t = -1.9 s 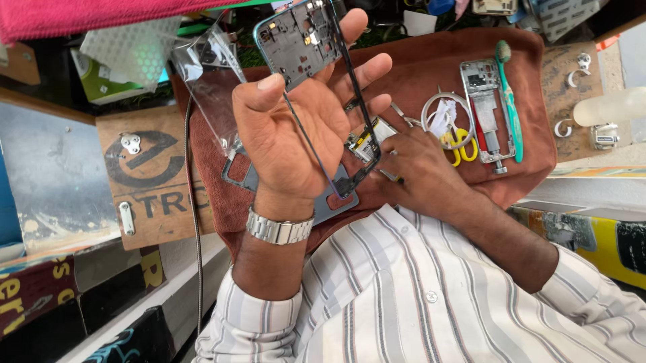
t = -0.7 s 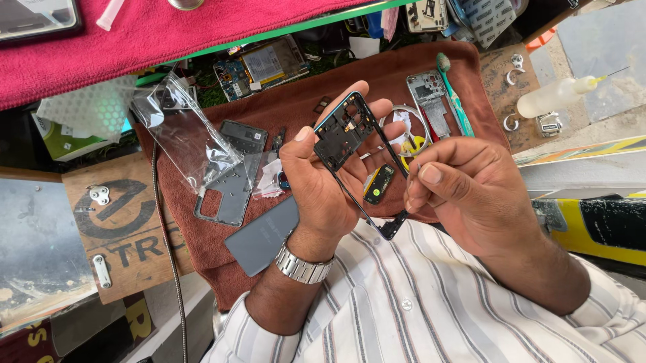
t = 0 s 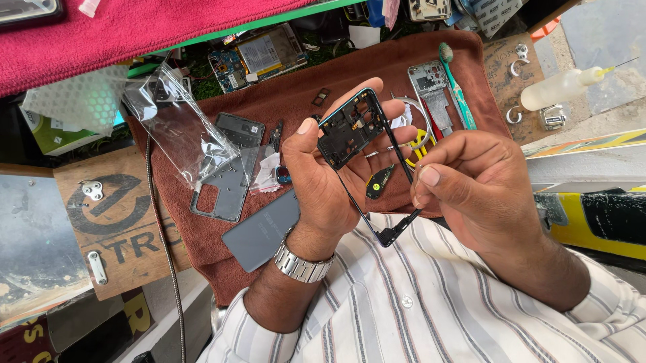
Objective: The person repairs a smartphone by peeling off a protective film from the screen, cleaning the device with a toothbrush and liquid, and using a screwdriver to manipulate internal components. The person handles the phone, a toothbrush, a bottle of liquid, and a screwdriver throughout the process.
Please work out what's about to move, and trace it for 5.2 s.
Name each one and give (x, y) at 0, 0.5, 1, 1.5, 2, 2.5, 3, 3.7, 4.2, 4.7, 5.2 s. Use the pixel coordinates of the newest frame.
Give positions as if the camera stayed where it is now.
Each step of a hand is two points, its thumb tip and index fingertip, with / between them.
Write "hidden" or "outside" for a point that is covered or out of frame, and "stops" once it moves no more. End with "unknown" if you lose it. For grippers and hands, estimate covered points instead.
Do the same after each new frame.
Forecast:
black phone mid-frame with teal edge: (367, 161) (379, 152) (394, 178) (403, 177) (387, 162) (389, 165) (398, 175) (399, 176) (404, 182) (404, 180) (390, 168)
left hand: (306, 121)/(373, 84) (379, 168)/(408, 95) (398, 192)/(443, 138) (413, 211)/(441, 143) (369, 156)/(409, 110) (386, 167)/(373, 96) (436, 250)/(390, 131) (434, 252)/(394, 129) (449, 257)/(407, 140) (445, 256)/(409, 137) (428, 232)/(389, 114)
right hand: (433, 172)/(428, 170) (470, 142)/(457, 148) (477, 118)/(461, 118) (478, 124)/(466, 122) (453, 136)/(451, 132) (417, 146)/(423, 143) (415, 146)/(424, 146) (415, 146)/(422, 149) (414, 145)/(419, 148) (411, 143)/(422, 149) (416, 150)/(424, 144)

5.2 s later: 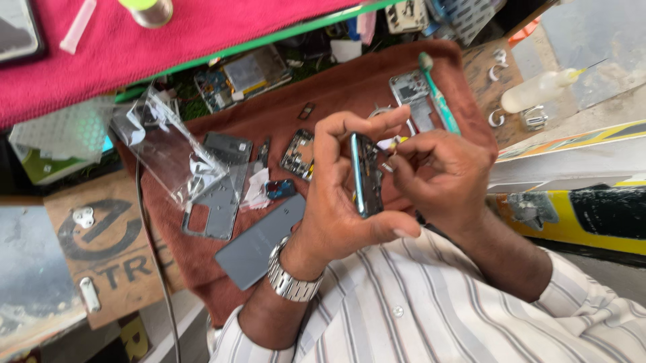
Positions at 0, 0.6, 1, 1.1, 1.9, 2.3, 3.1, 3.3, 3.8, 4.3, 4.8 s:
black phone mid-frame with teal edge: (370, 176) (373, 178) (377, 178) (371, 183) (353, 194) (362, 182) hidden hidden hidden hidden hidden
smartphone with open back: (301, 156) (301, 156) (301, 156) (301, 156) (301, 156) (301, 156) (319, 166) (318, 163) (320, 163) (318, 164) (324, 158)
left hand: (403, 238)/(364, 125) (417, 224)/(375, 121) (343, 176)/(353, 108) (328, 171)/(348, 109) (274, 195)/(316, 120) (259, 196)/(308, 112) (266, 150)/(261, 146) (274, 159)/(274, 156) (274, 158)/(276, 158) (278, 153)/(280, 152) (289, 149)/(301, 146)
right hand: (397, 156)/(404, 150) (386, 162)/(394, 159) (401, 157)/(400, 152) (401, 159)/(401, 154) (454, 181)/(369, 205) (450, 164)/(348, 172) (337, 204)/(331, 136) (334, 203)/(330, 137) (331, 208)/(331, 141) (334, 209)/(328, 140) (346, 175)/(335, 146)

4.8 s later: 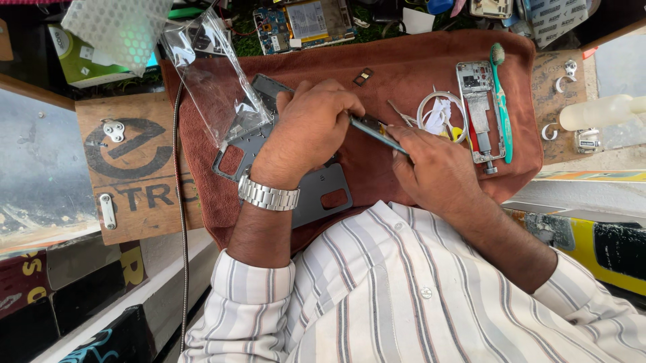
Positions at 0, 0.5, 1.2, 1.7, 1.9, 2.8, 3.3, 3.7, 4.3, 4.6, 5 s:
smartphone with open back: (378, 134) (411, 120) (442, 124) (444, 122) (447, 121) (444, 120) (454, 131) (441, 125) stops
left hand: (343, 116)/(356, 116) (404, 122)/(415, 100) (421, 134)/(436, 115) (429, 128)/(438, 100) (422, 113)/(435, 90) (419, 110)/(431, 90) (414, 134)/(426, 118) (411, 125)/(408, 116) (413, 127)/(418, 118) (414, 129)/(424, 123) (417, 124)/(421, 113)
right hand: (395, 156)/(392, 124) (414, 142)/(410, 127) (444, 139)/(458, 118) (445, 132)/(462, 115) (456, 131)/(471, 119) (454, 136)/(471, 121) (437, 146)/(454, 119) (436, 133)/(444, 121) (438, 131)/(442, 123) (435, 134)/(439, 124) (431, 130)/(438, 121)

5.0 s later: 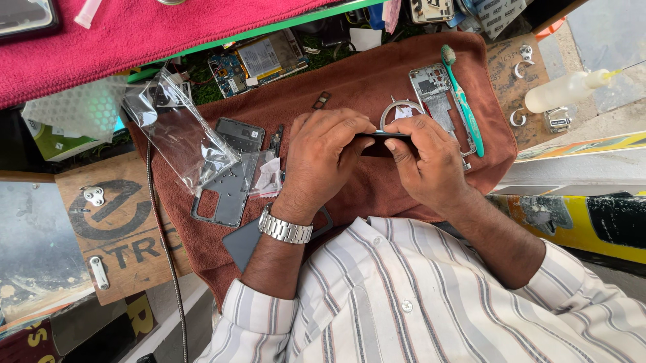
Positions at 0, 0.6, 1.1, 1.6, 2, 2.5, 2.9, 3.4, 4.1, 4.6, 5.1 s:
smartphone with open back: (382, 140) (378, 141) (381, 138) (392, 140) (394, 149) (370, 109) (372, 108) (373, 120) (371, 156) (364, 156) (364, 157)
left hand: (371, 139)/(371, 129) (370, 144)/(365, 134) (363, 140)/(351, 131) (364, 143)/(355, 139) (394, 159)/(398, 138) (348, 114)/(347, 93) (352, 114)/(350, 91) (366, 119)/(345, 88) (361, 151)/(364, 140) (359, 153)/(362, 145) (359, 154)/(360, 144)
right hand: (387, 141)/(392, 131) (386, 141)/(391, 131) (392, 137)/(399, 129) (413, 139)/(419, 130) (415, 141)/(420, 123) (404, 127)/(416, 102) (406, 125)/(413, 107) (401, 140)/(400, 130) (378, 158)/(378, 146) (383, 160)/(375, 149) (374, 159)/(370, 144)

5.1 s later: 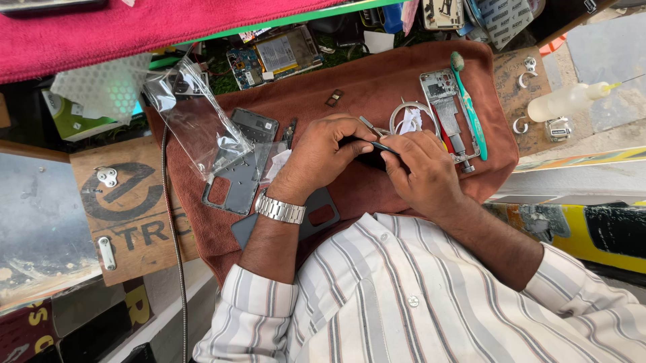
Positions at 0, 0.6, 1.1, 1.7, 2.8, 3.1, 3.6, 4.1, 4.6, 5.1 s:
smartphone with open back: (376, 152) (379, 154) (412, 131) (420, 132) (425, 125) stops
left hand: (371, 149)/(372, 139) (370, 146)/(371, 137) (371, 129)/(372, 76) (386, 138)/(387, 85) (387, 140)/(386, 91) (391, 143)/(389, 87) (390, 146)/(390, 95) (391, 142)/(391, 92) (390, 134)/(392, 88) (390, 136)/(389, 85)
right hand: (385, 154)/(383, 139) (378, 160)/(380, 136) (432, 132)/(432, 93) (391, 176)/(448, 94) (393, 164)/(466, 91) (393, 164)/(465, 91) (394, 165)/(468, 93) (394, 166)/(469, 93) (394, 163)/(468, 95) (391, 163)/(461, 95)

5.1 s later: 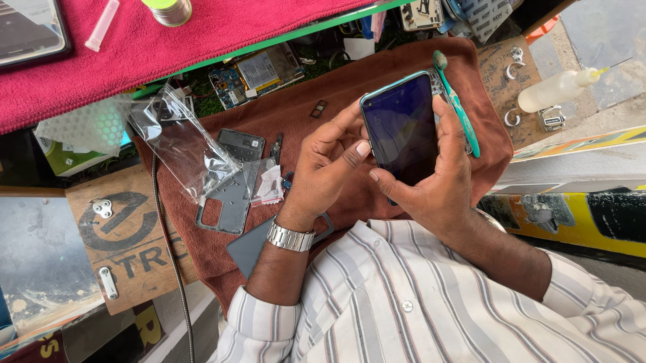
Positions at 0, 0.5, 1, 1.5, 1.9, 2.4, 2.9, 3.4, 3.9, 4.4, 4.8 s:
smartphone with open back: (403, 132) (383, 138) (382, 138) (373, 118) (392, 142) (396, 145) (391, 156) (393, 153) (387, 142) stops
left hand: (371, 147)/(365, 97) (358, 125)/(370, 102) (355, 126)/(366, 103) (324, 116)/(326, 92) (376, 139)/(377, 111) (373, 145)/(374, 130) (391, 168)/(396, 146) (391, 158)/(389, 148) (368, 142)/(370, 125) (372, 142)/(378, 133) (373, 143)/(374, 126)
right hand: (376, 173)/(435, 101) (363, 179)/(417, 130) (362, 179)/(415, 129) (415, 143)/(422, 121) (406, 155)/(414, 135) (421, 153)/(421, 134) (403, 168)/(405, 151) (393, 156)/(402, 149) (401, 144)/(410, 135) (384, 146)/(392, 135) (384, 138)/(395, 130)

